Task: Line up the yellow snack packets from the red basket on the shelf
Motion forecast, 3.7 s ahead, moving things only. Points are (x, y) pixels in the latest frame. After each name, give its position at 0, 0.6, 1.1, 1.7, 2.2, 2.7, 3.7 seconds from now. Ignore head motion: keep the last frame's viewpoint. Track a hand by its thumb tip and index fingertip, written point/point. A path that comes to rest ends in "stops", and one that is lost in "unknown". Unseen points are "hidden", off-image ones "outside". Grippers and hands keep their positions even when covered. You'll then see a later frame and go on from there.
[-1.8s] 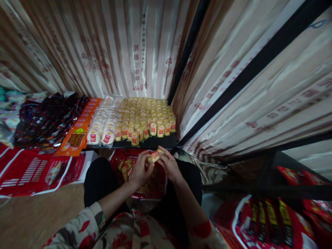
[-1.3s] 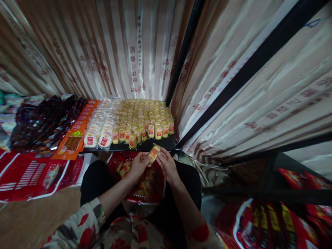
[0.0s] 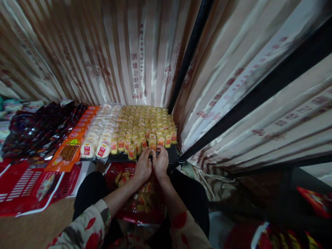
left hand: (149, 160)/(152, 150) (151, 160)/(153, 149) (154, 159)/(155, 148) (143, 163)/(148, 154) (135, 163)/(141, 157) (149, 161)/(152, 147) (146, 159)/(149, 149)
right hand: (154, 150)/(155, 148) (159, 155)/(157, 147) (160, 154)/(157, 145) (149, 143)/(147, 139) (146, 138)/(144, 135) (148, 137)/(147, 136) (155, 148)/(158, 142)

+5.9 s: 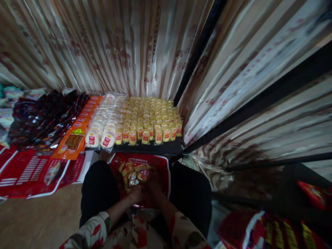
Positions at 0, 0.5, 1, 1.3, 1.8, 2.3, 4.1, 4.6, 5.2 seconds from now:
yellow snack packet with red label: hidden (149, 169) (150, 168) (151, 169) (168, 143) (179, 134) stops
left hand: (142, 193)/(145, 194) (148, 179)/(150, 176) unknown

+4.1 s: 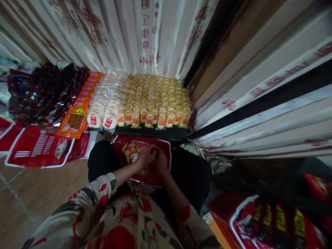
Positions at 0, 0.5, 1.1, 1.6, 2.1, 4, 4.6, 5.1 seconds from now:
yellow snack packet with red label: hidden hidden (146, 153) (154, 145) (170, 131) (178, 122) stops

